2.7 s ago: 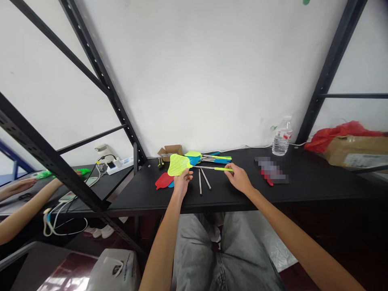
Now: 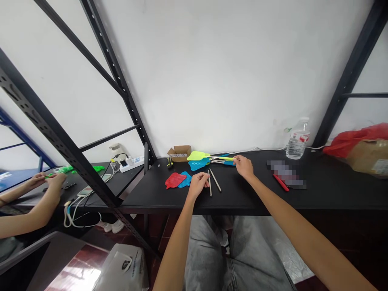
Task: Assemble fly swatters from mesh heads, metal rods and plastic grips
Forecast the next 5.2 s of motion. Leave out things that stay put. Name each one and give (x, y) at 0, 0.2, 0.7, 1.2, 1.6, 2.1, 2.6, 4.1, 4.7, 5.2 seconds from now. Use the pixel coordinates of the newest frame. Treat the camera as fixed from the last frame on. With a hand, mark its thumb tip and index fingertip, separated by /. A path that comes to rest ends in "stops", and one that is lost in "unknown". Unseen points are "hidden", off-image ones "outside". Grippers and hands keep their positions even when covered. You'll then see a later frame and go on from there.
yellow-green fly swatter: (212, 158) (210, 159) (208, 167) stops
silver metal rod: (215, 180) (215, 180) (215, 180) (214, 176) (235, 160) (243, 166) (230, 167) (239, 166) (235, 167) (231, 168)
blue plastic grip: hidden hidden (249, 177) (249, 177) (246, 177) (243, 176) (218, 176) (214, 174) stops
left hand: (209, 175)/(211, 178) (210, 175)/(211, 179) (205, 177)/(207, 180) (203, 180)/(203, 177) (203, 179)/(203, 175) (203, 180)/(203, 175) (215, 179)/(214, 177) (207, 177)/(208, 175) (211, 179)/(211, 177) (208, 177)/(208, 174)
right hand: (235, 160)/(233, 160) (232, 161)/(231, 160) (219, 169)/(222, 169) (217, 179)/(219, 179) (235, 170)/(240, 169) (241, 172)/(246, 178) (224, 170)/(226, 172) (238, 162)/(231, 168) (225, 168)/(220, 173) (230, 165)/(226, 167)

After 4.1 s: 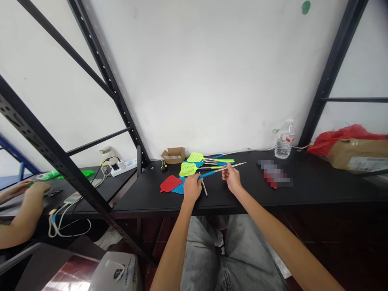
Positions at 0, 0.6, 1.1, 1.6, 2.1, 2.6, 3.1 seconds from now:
silver metal rod: (230, 167) (227, 168) (223, 168) (218, 168) (217, 170) (214, 172) (212, 173)
right hand: (229, 162)/(223, 168) (217, 169)/(213, 174) (222, 165)/(218, 168) (224, 165)/(223, 166) (224, 165)/(222, 166) (221, 166)/(223, 174) (221, 166)/(218, 169)

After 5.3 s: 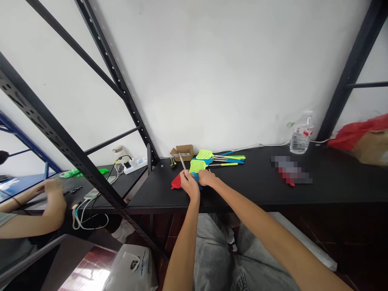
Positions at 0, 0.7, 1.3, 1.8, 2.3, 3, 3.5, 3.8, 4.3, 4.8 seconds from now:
silver metal rod: (182, 163) (211, 163) (219, 168) stops
left hand: (186, 172)/(190, 172) (208, 171)/(207, 170) (213, 175)/(212, 173) stops

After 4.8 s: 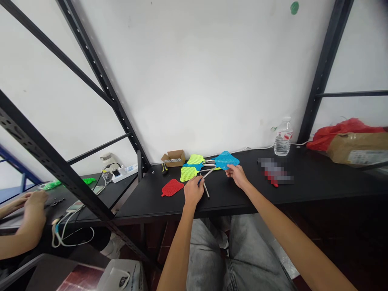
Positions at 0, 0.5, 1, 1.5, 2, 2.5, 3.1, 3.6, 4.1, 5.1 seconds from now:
silver metal rod: (208, 173) (207, 173) (207, 173) (207, 173) (212, 174) (219, 168) (219, 169) (220, 171) (219, 171) (210, 149)
blue plastic grip: (199, 181) (198, 180) (197, 180) (199, 181) (201, 181) (206, 176) (206, 178) (207, 181) (210, 179) (216, 162)
blue mesh swatter head: (226, 161) (225, 161) (225, 162) (224, 163) (230, 160) (238, 158) (237, 158) (238, 158) (234, 162) (203, 132)
left hand: (203, 180)/(203, 177) (201, 179)/(202, 178) (200, 179)/(202, 177) (199, 178)/(202, 178) (204, 180)/(204, 177) (203, 180)/(203, 177) (205, 182)/(205, 180) (207, 183)/(207, 186) (207, 181)/(207, 188) (209, 187)/(209, 187)
right hand: (227, 165)/(227, 169) (225, 166)/(226, 171) (225, 167)/(225, 171) (224, 168)/(224, 171) (230, 162)/(231, 164) (239, 158)/(241, 161) (238, 158)/(239, 163) (238, 160)/(239, 165) (222, 174)/(220, 177) (217, 167)/(214, 165)

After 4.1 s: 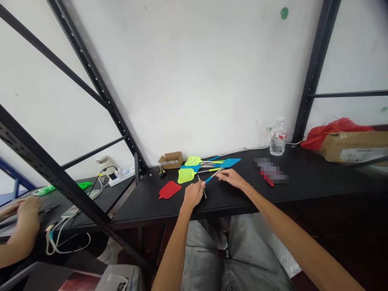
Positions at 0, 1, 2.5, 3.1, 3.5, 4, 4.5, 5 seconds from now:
silver metal rod: (216, 172) (207, 151) (203, 170) stops
blue plastic grip: (207, 180) (214, 163) (221, 167) stops
blue mesh swatter head: (230, 162) (200, 133) (186, 173) stops
red plastic grip: (267, 179) (267, 179) hidden (226, 179) (220, 184) stops
left hand: (205, 182)/(204, 189) (206, 188)/(207, 188) (208, 190)/(208, 190) (206, 187)/(206, 187) stops
right hand: (219, 175)/(217, 178) (214, 168)/(211, 166) (244, 183)/(245, 176) (230, 185)/(223, 179) (225, 185)/(215, 181) stops

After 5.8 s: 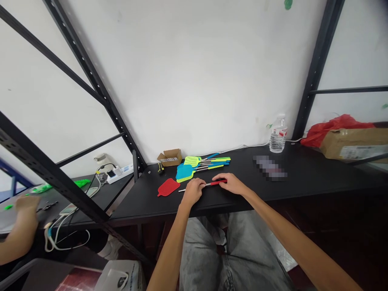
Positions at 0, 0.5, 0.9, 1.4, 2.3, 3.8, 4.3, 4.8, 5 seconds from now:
silver metal rod: (195, 188) (195, 190) (196, 190) (196, 190) (205, 172) (191, 176) stops
red plastic grip: (218, 182) (219, 182) (219, 181) (219, 181) (223, 176) (212, 175) (211, 177) stops
left hand: (203, 185)/(207, 185) (205, 184)/(209, 185) (206, 185)/(210, 187) (207, 185)/(211, 186) (203, 180)/(201, 175) (184, 173)/(189, 180) stops
right hand: (223, 184)/(213, 181) (219, 185)/(213, 181) (219, 184)/(213, 181) (218, 184)/(212, 180) (221, 175)/(218, 174) (221, 175)/(220, 175) (220, 174)/(221, 182) (220, 174)/(218, 179) (218, 179)/(217, 177)

